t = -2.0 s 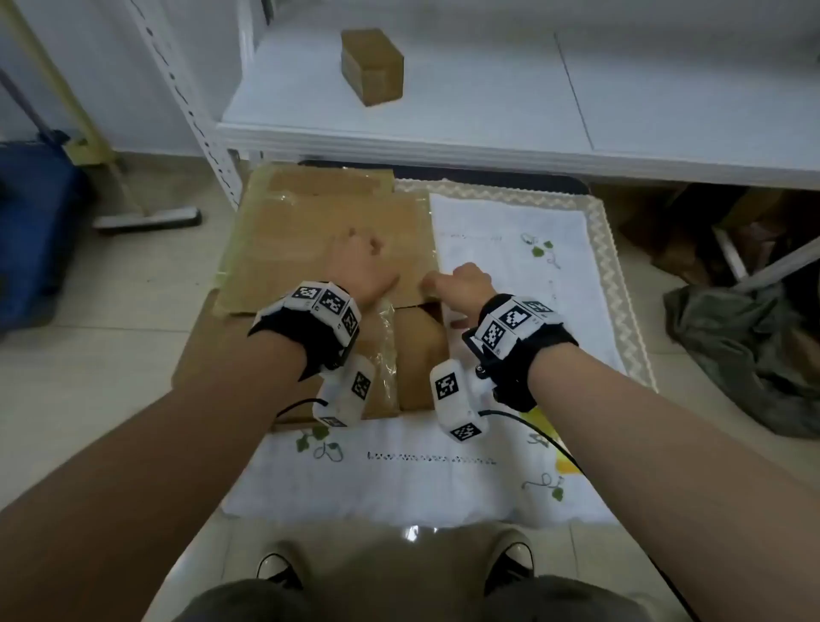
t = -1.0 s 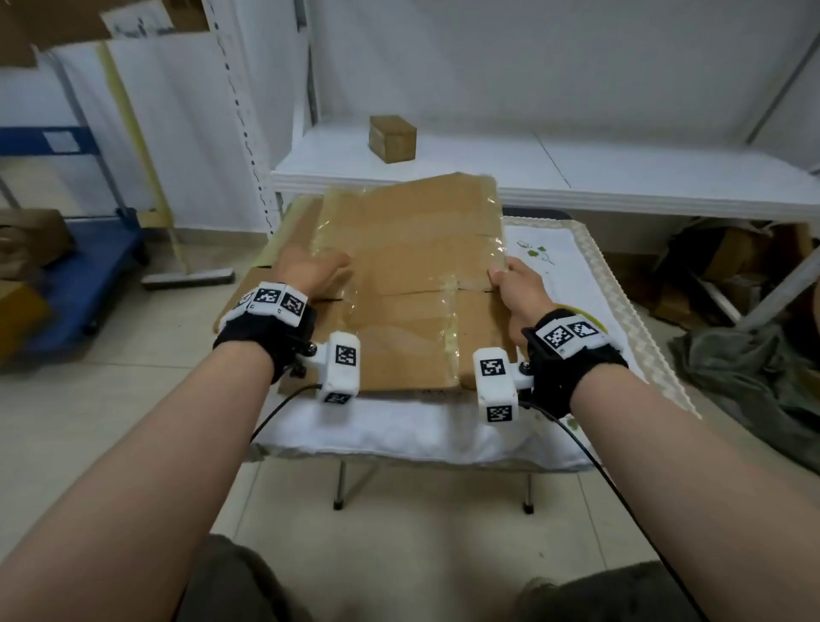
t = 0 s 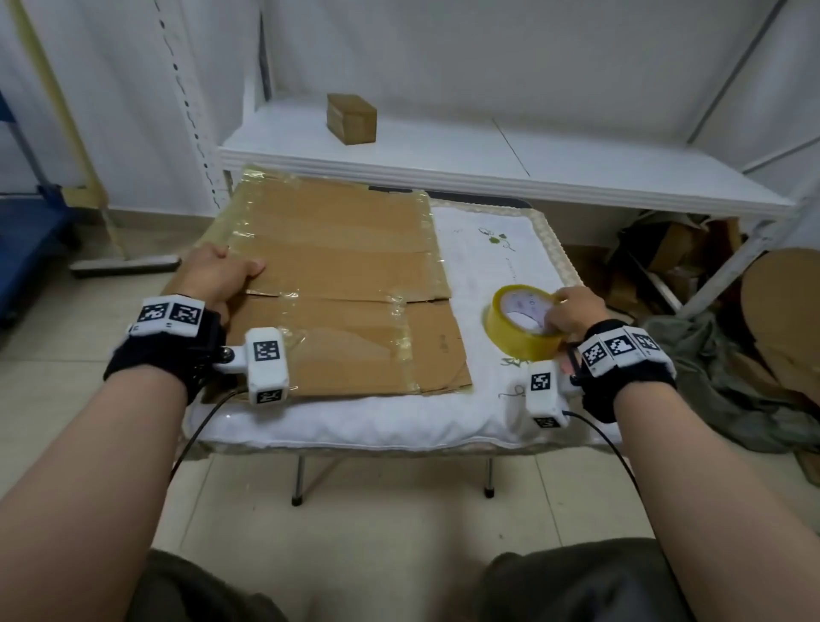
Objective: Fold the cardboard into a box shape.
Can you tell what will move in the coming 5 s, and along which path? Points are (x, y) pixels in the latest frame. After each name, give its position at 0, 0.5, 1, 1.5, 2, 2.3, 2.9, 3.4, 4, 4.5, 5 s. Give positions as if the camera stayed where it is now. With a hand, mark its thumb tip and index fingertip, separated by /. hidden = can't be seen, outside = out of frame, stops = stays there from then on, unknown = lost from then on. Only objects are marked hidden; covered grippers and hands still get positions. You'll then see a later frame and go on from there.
brown cardboard box: (346, 285) (357, 280) (367, 273) (382, 268) (384, 222) (374, 206) (388, 192) (421, 224) (428, 226) (431, 229) (440, 233)
yellow tape roll: (524, 322) (539, 303) (529, 303) stops
left hand: (271, 258)/(243, 252) (277, 249)/(258, 244) (269, 220)/(287, 233) (280, 247)/(295, 238) (274, 231)/(281, 207) (245, 169)/(235, 128) (273, 148)/(278, 121) (344, 81)/(338, 56) (421, 153)/(365, 65) (444, 137)/(395, 65) (435, 155)/(365, 106)
right hand: (557, 322)/(556, 309) (561, 289)/(586, 283) (468, 258)/(475, 247) (501, 281)/(498, 268) (524, 253)/(516, 244) (505, 290)/(501, 283) (488, 283)/(493, 281) (515, 169)/(511, 131) (518, 142)/(482, 124) (500, 164)/(481, 115) (499, 152)/(543, 132)

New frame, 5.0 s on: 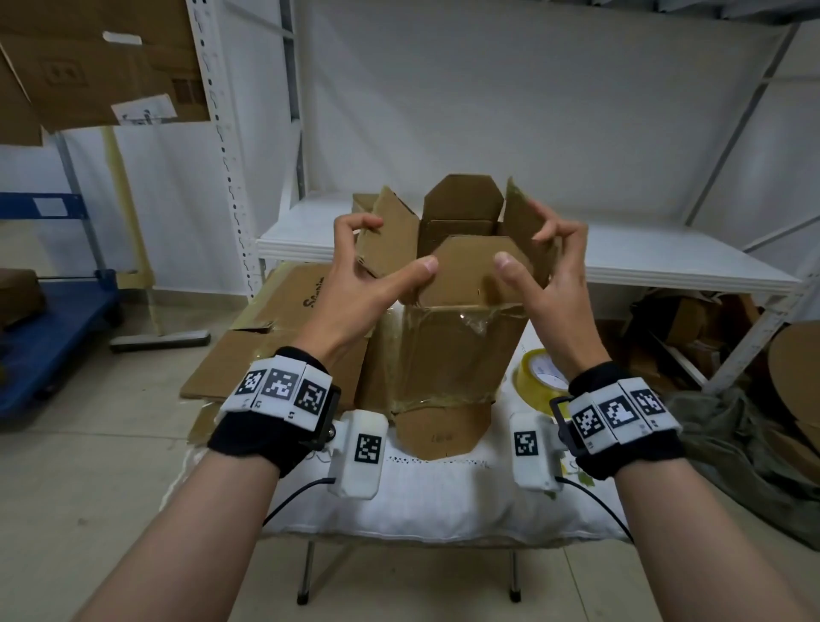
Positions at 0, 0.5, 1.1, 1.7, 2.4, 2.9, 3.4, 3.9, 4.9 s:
brown cardboard box: (451, 321) (453, 320) (456, 318) (460, 316) (450, 321) (452, 326) (450, 333) (433, 328) (462, 301)
left hand: (444, 262)/(386, 221) (426, 276)/(398, 209) (377, 206)/(375, 222) (379, 242)/(406, 208) (459, 251)/(448, 235) (406, 223)/(384, 212) (512, 242)/(446, 258) (492, 263)/(414, 217) (385, 322)/(411, 330)
right hand: (499, 256)/(536, 238) (523, 274)/(561, 254) (519, 292)/(551, 239) (525, 295)/(552, 231) (512, 278)/(549, 200) (482, 273)/(473, 255) (473, 288)/(514, 232) (497, 265)/(490, 265) (543, 288)/(538, 254)

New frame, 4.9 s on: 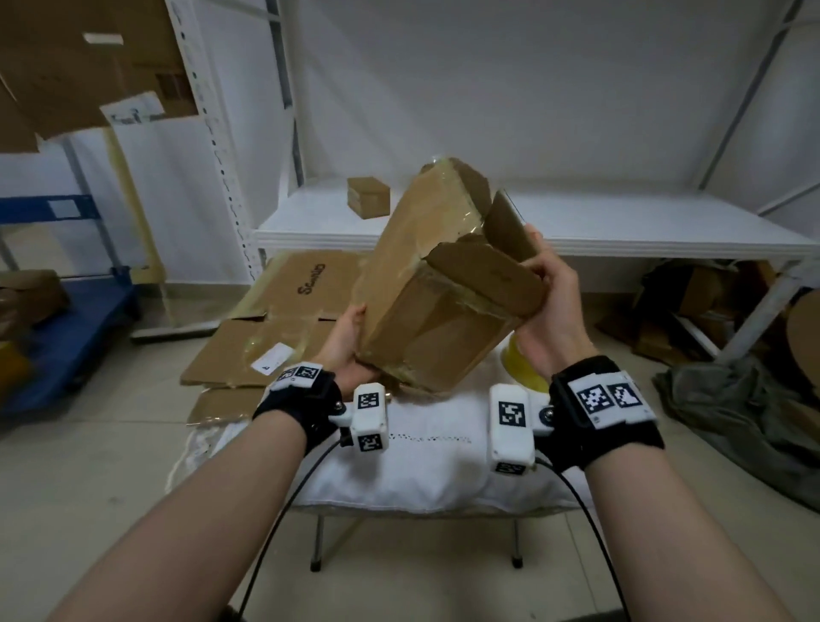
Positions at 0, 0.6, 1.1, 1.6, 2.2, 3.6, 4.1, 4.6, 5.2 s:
brown cardboard box: (446, 282) (461, 309) (458, 312) (454, 317) (447, 320) (453, 330) stops
left hand: (369, 306)/(396, 312) (401, 349)/(404, 319) (439, 277)/(449, 259) (443, 296)/(414, 260) (413, 302)/(380, 265) (446, 297)/(425, 253) (424, 246)/(412, 211) (465, 295)/(444, 264) (475, 333)/(449, 274)
right hand: (515, 266)/(514, 231) (513, 250)/(511, 219) (518, 272)/(508, 220) (507, 253)/(508, 247) (494, 255)/(500, 249) (479, 289)/(464, 249) (480, 298)/(481, 253) (475, 297)/(472, 261) (480, 291)/(484, 255)

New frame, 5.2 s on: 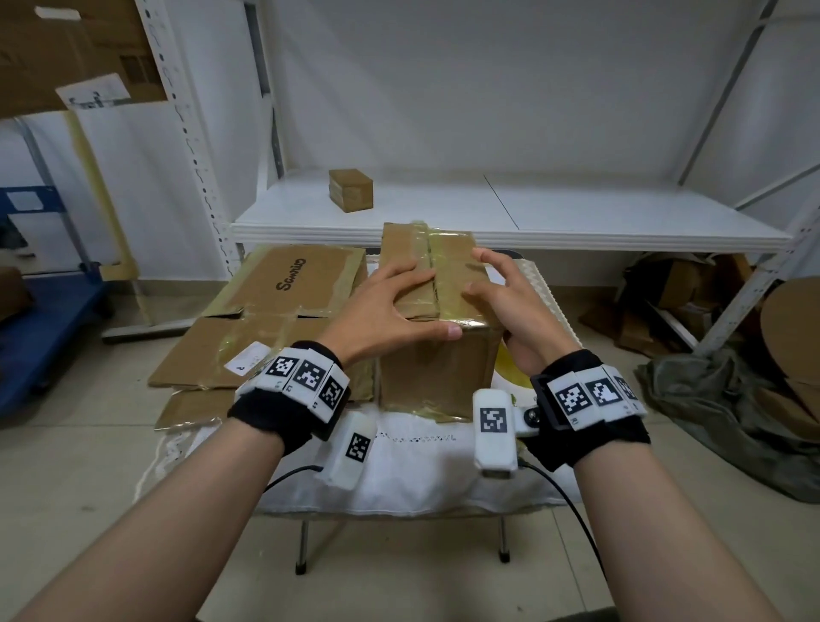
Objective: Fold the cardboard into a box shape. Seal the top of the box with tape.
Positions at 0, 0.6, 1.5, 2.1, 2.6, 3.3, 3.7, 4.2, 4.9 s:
yellow tape roll: (512, 364) (512, 364) (512, 364) (527, 354) (512, 233) (419, 267) (403, 291) (403, 281) (434, 255)
left hand: (461, 330)/(434, 268) (440, 327)/(419, 263) (443, 322)/(450, 292) (443, 322)/(451, 293) (456, 313)/(439, 253) (380, 232)/(368, 206) (357, 261)/(365, 249) (357, 241)/(364, 242) (348, 228)/(347, 230)
right hand: (465, 286)/(469, 249) (433, 337)/(434, 272) (488, 260)/(494, 247) (529, 383)/(530, 367) (525, 276)/(534, 251) (462, 313)/(460, 283) (454, 324)/(447, 296) (444, 308)/(462, 283) (460, 262)/(484, 260)

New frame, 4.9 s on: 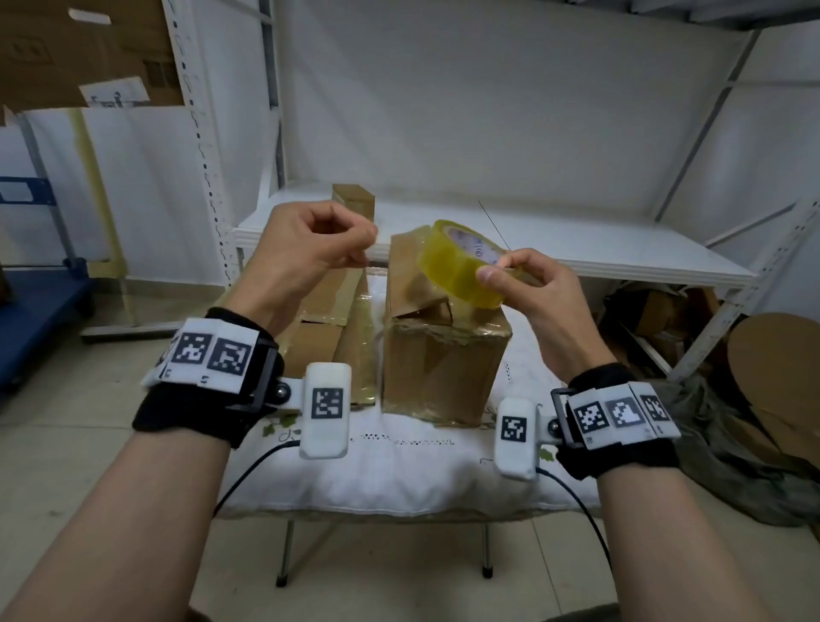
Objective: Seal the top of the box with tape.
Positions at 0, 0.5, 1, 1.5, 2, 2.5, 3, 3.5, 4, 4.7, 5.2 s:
brown cardboard box: (442, 333) (442, 333) (442, 333) (434, 340) (431, 344) (430, 345) (428, 350) (427, 350) (430, 344) stops
yellow tape roll: (464, 263) (481, 212) (448, 235) (461, 240) (454, 242) (453, 241) (457, 237) (456, 237) (454, 236) (456, 244) (457, 245)
left hand: (376, 236)/(374, 239) (461, 119)/(458, 110) (434, 187)/(432, 184) (439, 225)/(444, 214) (434, 226)/(439, 211) (440, 230)/(447, 230) (424, 244)/(425, 240) (415, 242)/(425, 230) (419, 246)/(424, 244) (448, 262)/(426, 273) (431, 276)/(418, 286)
right hand: (474, 274)/(495, 274) (468, 247)/(466, 235) (448, 265)/(448, 251) (467, 243)/(467, 241) (450, 268)/(450, 250) (457, 255)/(459, 240) (455, 252)/(457, 234) (447, 264)/(457, 243) (449, 259)/(454, 246) (455, 248)/(453, 255) (451, 257)/(443, 246)

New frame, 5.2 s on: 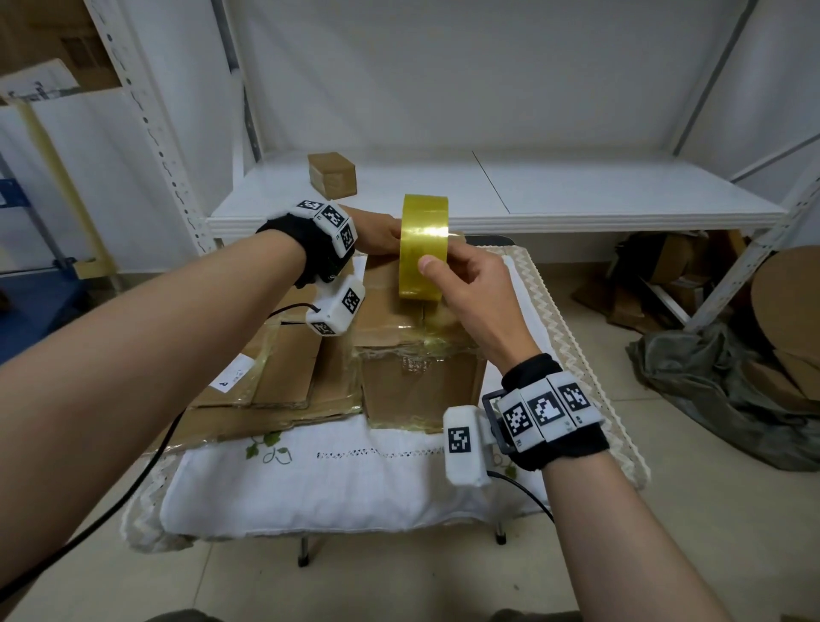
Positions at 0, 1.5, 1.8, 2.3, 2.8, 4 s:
brown cardboard box: (419, 340) (419, 347) (419, 344) (419, 353) (416, 349) (403, 347)
yellow tape roll: (424, 247) (415, 264) (419, 266) (421, 277) (418, 276) (430, 330)
left hand: (412, 266)/(399, 276) (401, 282)/(413, 281) (408, 278)/(418, 278) (407, 289)/(402, 302) (409, 292)/(415, 290) (419, 314)/(416, 315)
right hand: (422, 257)/(411, 244) (404, 295)/(393, 288) (406, 283)/(400, 285) (407, 289)/(398, 299) (396, 316)/(396, 304) (407, 375)/(404, 378)

